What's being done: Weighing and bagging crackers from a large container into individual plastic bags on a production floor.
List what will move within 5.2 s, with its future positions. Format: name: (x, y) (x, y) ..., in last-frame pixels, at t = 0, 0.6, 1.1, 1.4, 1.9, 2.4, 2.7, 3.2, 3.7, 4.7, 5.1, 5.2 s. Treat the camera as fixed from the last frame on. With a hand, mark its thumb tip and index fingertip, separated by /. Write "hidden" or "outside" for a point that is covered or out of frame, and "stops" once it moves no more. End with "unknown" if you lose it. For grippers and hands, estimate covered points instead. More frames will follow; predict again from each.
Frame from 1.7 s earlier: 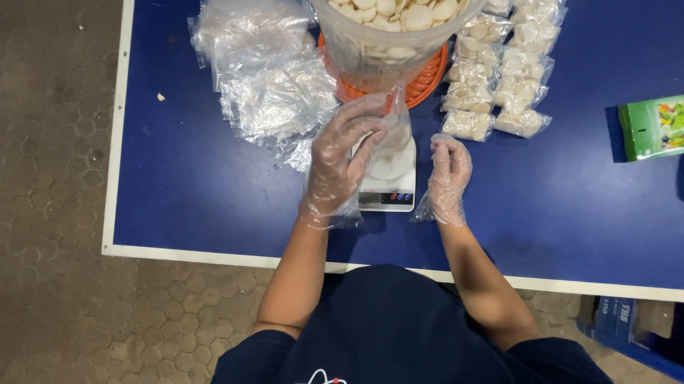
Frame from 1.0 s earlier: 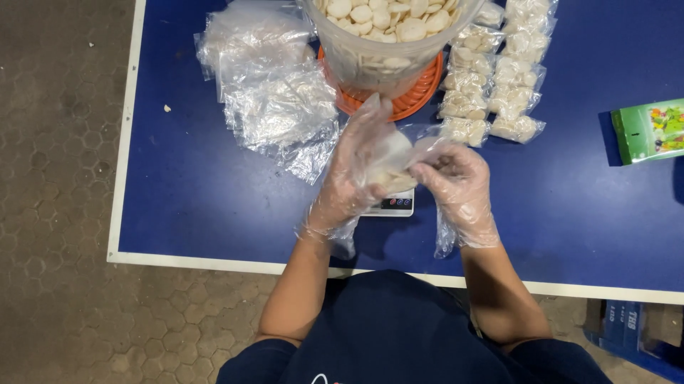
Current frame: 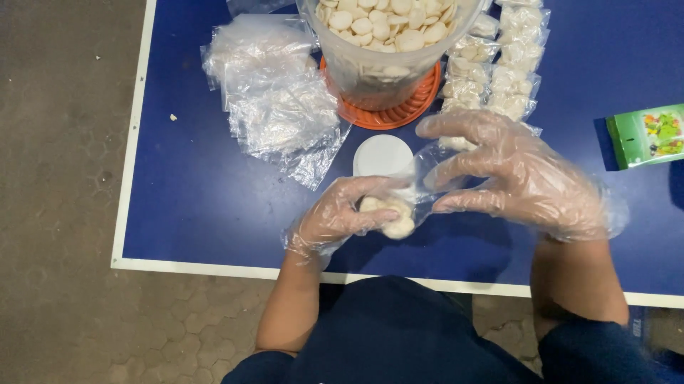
small clear plastic bag of crackers: (398, 209) (395, 217) (399, 220) (398, 219) (384, 232) (382, 184) (391, 164) (373, 135) (388, 146) (398, 151) (438, 175) (437, 180)
left hand: (399, 218)/(411, 182) (396, 226)/(412, 196) (401, 232)/(417, 201) (399, 229)/(415, 207) (378, 228)/(404, 215) (381, 187)/(383, 177) (393, 164)/(390, 153) (366, 135)/(361, 118) (383, 148)/(386, 139) (390, 159)/(390, 138) (381, 192)/(384, 177) (391, 208)/(389, 179)
right hand: (438, 208)/(431, 190) (454, 211)/(449, 207) (451, 204)/(471, 200) (458, 205)/(455, 179) (469, 225)/(463, 206) (404, 197)/(415, 155) (422, 161)/(417, 163) (431, 149)/(421, 154) (404, 151)/(406, 146) (410, 146)/(415, 151) (444, 174)/(437, 174) (441, 185)/(434, 179)

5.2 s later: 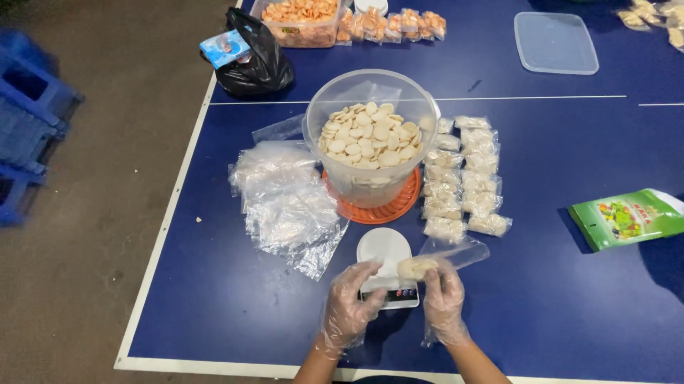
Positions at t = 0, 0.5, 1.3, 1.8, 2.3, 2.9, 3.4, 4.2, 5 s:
small clear plastic bag of crackers: (425, 266) (386, 277) (403, 235) (403, 235) (409, 240) (411, 236) (413, 242) (405, 243) (404, 256)
left hand: (384, 289)/(381, 264) (382, 279)/(385, 256) (402, 251)/(395, 229) (402, 254)/(393, 225) (386, 236)/(392, 223) (400, 232)/(402, 226) (391, 238)/(402, 234) (390, 233)/(396, 225) (396, 243)/(396, 234)
right hand: (430, 270)/(423, 264) (395, 285)/(392, 270) (406, 260)/(409, 217) (410, 268)/(415, 225) (407, 260)/(420, 232) (403, 248)/(405, 226) (408, 249)/(405, 233) (418, 238)/(420, 225) (429, 256)/(410, 237)

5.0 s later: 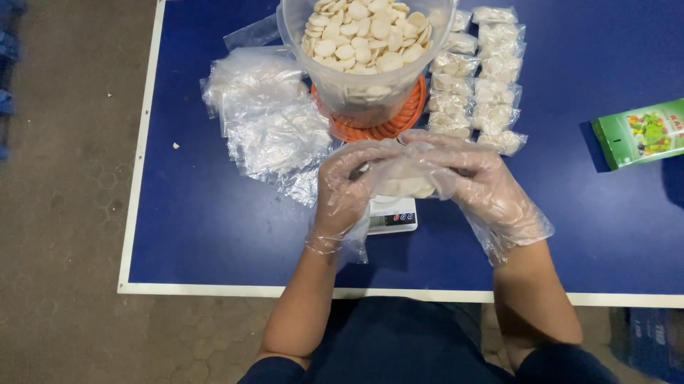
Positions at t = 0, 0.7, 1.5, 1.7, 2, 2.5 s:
small clear plastic bag of crackers: (404, 179) (412, 180) (395, 167) (400, 169) (394, 183) (411, 191)
left hand: (394, 164)/(395, 154) (400, 212)/(384, 138) (398, 175)/(392, 150) (390, 162)/(390, 149) (392, 168)/(393, 156) (410, 190)/(403, 175)
right hand: (434, 178)/(412, 156) (436, 174)/(425, 151) (396, 170)/(387, 146) (387, 163)/(382, 147) (389, 165)/(385, 154) (400, 201)/(405, 172)

